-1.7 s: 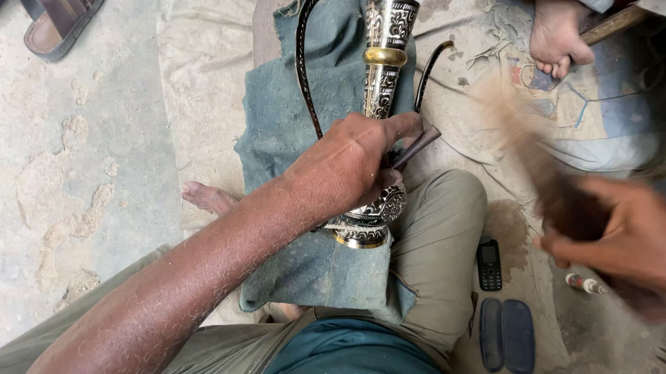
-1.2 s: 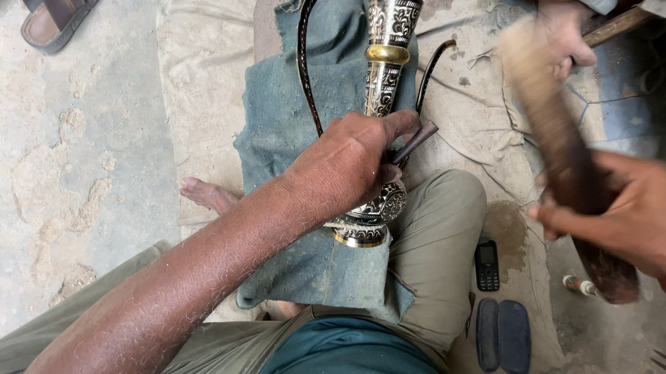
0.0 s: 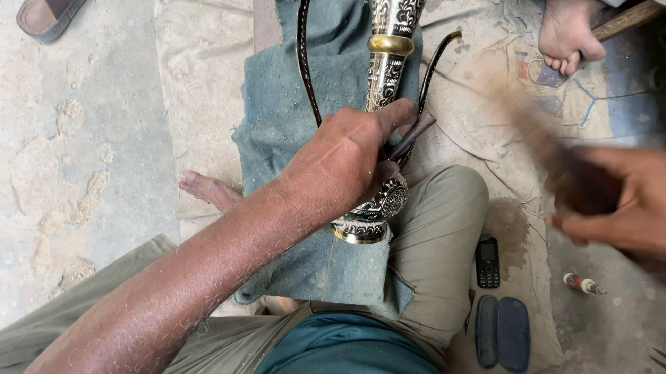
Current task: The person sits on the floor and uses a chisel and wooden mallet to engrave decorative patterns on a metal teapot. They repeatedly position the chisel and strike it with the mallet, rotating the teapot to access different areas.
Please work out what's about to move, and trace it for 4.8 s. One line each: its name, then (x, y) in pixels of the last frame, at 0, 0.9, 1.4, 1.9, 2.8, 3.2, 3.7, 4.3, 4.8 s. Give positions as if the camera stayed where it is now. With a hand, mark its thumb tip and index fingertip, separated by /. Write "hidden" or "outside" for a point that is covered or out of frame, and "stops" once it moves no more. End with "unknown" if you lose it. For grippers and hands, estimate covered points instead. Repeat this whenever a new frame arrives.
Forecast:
metal chisel: (408, 140) (419, 148) (429, 161) (430, 165) (432, 165) (422, 142) (432, 167) (428, 162) (420, 149)
wooden mallet stick: (567, 171) (598, 165) (549, 221) (549, 241) (539, 235) (606, 234) (545, 185) (583, 181) (600, 197)
left hand: (394, 168)/(413, 105) (403, 174)/(430, 118) (413, 186)/(443, 136) (407, 190)/(447, 139) (422, 176)/(466, 140) (410, 171)/(430, 115) (415, 187)/(450, 147) (408, 189)/(445, 141) (413, 173)/(432, 123)
right hand: (542, 215)/(550, 188) (550, 216)/(564, 181) (533, 277)/(550, 217) (533, 285)/(556, 233) (531, 290)/(554, 238) (556, 247)/(591, 194) (519, 239)/(530, 218) (539, 240)/(545, 205) (543, 235)/(558, 200)

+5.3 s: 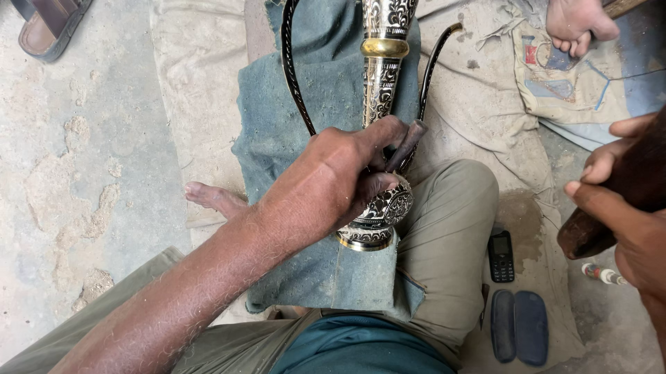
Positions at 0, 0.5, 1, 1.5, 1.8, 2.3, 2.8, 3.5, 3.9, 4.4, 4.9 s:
metal chisel: (404, 149) (415, 162) (423, 189) (424, 190) (429, 203) (431, 216) (398, 141) (425, 143) (429, 149) (426, 144) (432, 140)
wooden mallet stick: (624, 187) (619, 165) (588, 210) (621, 266) (605, 270) (551, 255) (515, 225) (540, 153) (508, 165) (536, 169) (513, 160)
left hand: (398, 181)/(394, 149) (400, 189)/(412, 149) (406, 216)/(422, 178) (410, 215)/(415, 182) (415, 225)/(435, 188) (416, 232)/(444, 198) (394, 177)/(403, 127) (416, 170)/(431, 130) (416, 181)/(425, 152) (418, 173)/(430, 134) (424, 172)/(445, 131)
right hand: (571, 186)/(586, 157) (560, 200)/(574, 191) (544, 239)/(564, 205) (557, 258)/(579, 239) (541, 252)/(549, 258) (503, 267)/(523, 268) (460, 270)/(471, 258) (512, 220)/(519, 189) (507, 224)/(505, 193) (511, 226)/(514, 193) (526, 215)/(520, 187)

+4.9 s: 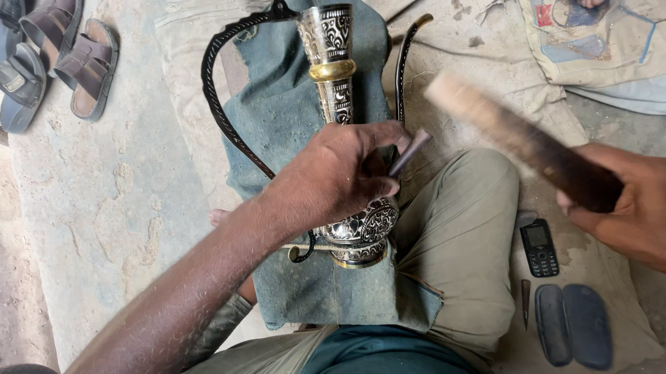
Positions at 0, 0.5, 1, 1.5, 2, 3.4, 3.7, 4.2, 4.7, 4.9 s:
metal chisel: (405, 157) (387, 149) (378, 147) (379, 146) (383, 146) (360, 158) (364, 167) (375, 163) (368, 160) (367, 159)
wooden mallet stick: (541, 151) (573, 93) (542, 86) (563, 94) (552, 99) (624, 84) (568, 78) (529, 145) (576, 96) (535, 100)
left hand: (401, 191)/(418, 146) (384, 186)/(381, 157) (378, 183)/(371, 154) (374, 182)/(373, 149) (377, 182)/(374, 148) (368, 193)/(353, 156) (369, 202)/(357, 166) (374, 198)/(366, 165) (371, 197)/(359, 158) (370, 194)/(366, 143)
right hand: (566, 212)/(553, 181) (565, 177)/(565, 140) (562, 159)/(562, 132) (562, 162)/(558, 126) (557, 173)/(553, 140) (567, 156)/(567, 133) (599, 170)/(593, 146) (581, 193)/(564, 161) (557, 155)/(563, 119) (573, 174)/(555, 126)

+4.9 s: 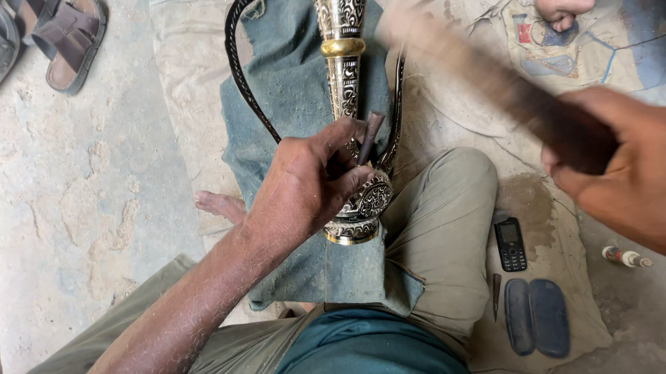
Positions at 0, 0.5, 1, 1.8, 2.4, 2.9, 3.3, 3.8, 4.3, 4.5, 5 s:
metal chisel: (368, 140) (368, 141) (373, 144) (351, 140) (357, 143) (360, 145) (355, 144) (368, 145) (376, 153) (330, 170) (325, 154)
wooden mallet stick: (520, 99) (508, 127) (625, 96) (607, 51) (575, 71) (571, 80) (520, 85) (526, 124) (575, 119) (569, 148) (463, 208)
left hand: (370, 175)/(369, 126) (367, 177)/(361, 131) (374, 177)/(362, 146) (355, 174)/(345, 133) (362, 178)/(355, 131) (363, 178)/(356, 142) (364, 173)/(349, 145) (372, 181)/(356, 157) (375, 187)/(361, 166) (345, 195)/(334, 182) (352, 162)/(334, 153)
right hand: (551, 167)/(537, 122) (580, 177)/(550, 147) (570, 143)/(588, 91) (538, 116)/(539, 93) (545, 126)/(533, 76) (543, 144)/(545, 102) (557, 160)/(550, 120) (564, 168)/(544, 143) (544, 160)/(543, 128) (505, 215)/(518, 191) (438, 236)/(447, 215)

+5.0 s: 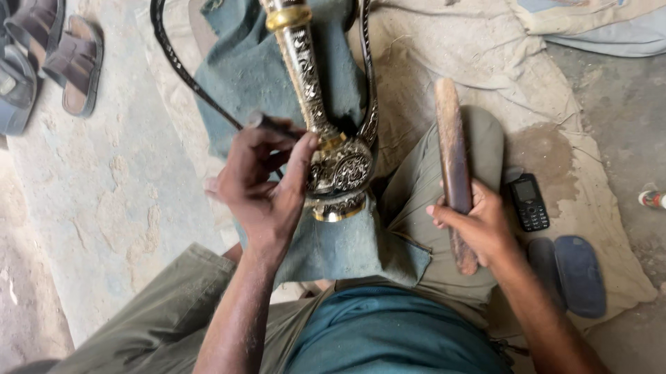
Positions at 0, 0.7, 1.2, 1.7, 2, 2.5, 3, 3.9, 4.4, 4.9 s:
metal chisel: (279, 130) (260, 132) (297, 116) (309, 123) (304, 105) (296, 99) (304, 103) (309, 97) (307, 98) (302, 105)
wooden mallet stick: (456, 175) (490, 158) (524, 173) (497, 163) (517, 172) (624, 14) outside outside outside outside
left hand: (310, 135)/(289, 128) (279, 137)/(263, 125) (311, 149)/(307, 115) (314, 152)/(311, 119) (311, 138)/(308, 97) (309, 129)/(296, 97) (318, 133)/(304, 95) (320, 131)/(309, 94) (317, 130)/(306, 90) (317, 132)/(301, 100)
right hand: (432, 207)/(441, 184) (469, 196)/(474, 173) (492, 196)/(503, 176) (468, 189)/(486, 171) (485, 195)/(500, 172) (557, 144)/(563, 93) outside (630, 4)/outside outside outside

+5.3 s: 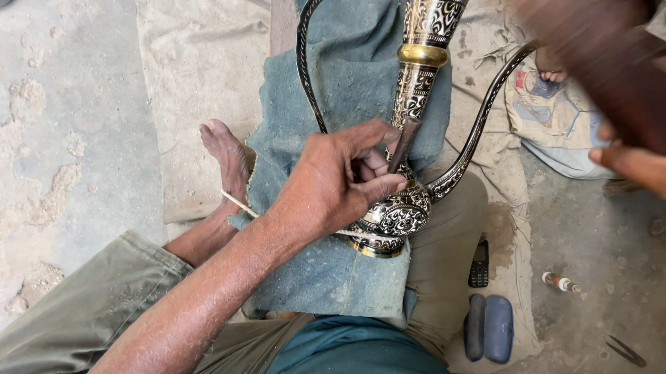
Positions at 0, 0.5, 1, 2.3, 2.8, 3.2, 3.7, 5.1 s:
metal chisel: (402, 146) (378, 140) (372, 137) (420, 219) (418, 209) (417, 208) (422, 207) (430, 175)
wooden mallet stick: (614, 73) (634, 199) (577, 40) (599, 263) (563, 260) outside (665, 245) (604, 202)
engraved metal teapot: (409, 116) (409, 116) (409, 116) (395, 126) (397, 123) (396, 125) (400, 124) (408, 118)
left hand: (403, 185)/(400, 139) (388, 171)/(379, 137) (386, 171)/(374, 137) (394, 233)/(430, 200) (399, 225)/(428, 188) (400, 231)/(430, 190) (402, 228)/(431, 190) (414, 205)/(436, 158)
right hand: (599, 169)/(616, 153) (600, 165)/(621, 156) (610, 161)/(636, 155) outside/(625, 279) (593, 280)/(600, 276) (613, 287)/(606, 285) (614, 282)/(601, 282) (593, 262)/(607, 250)

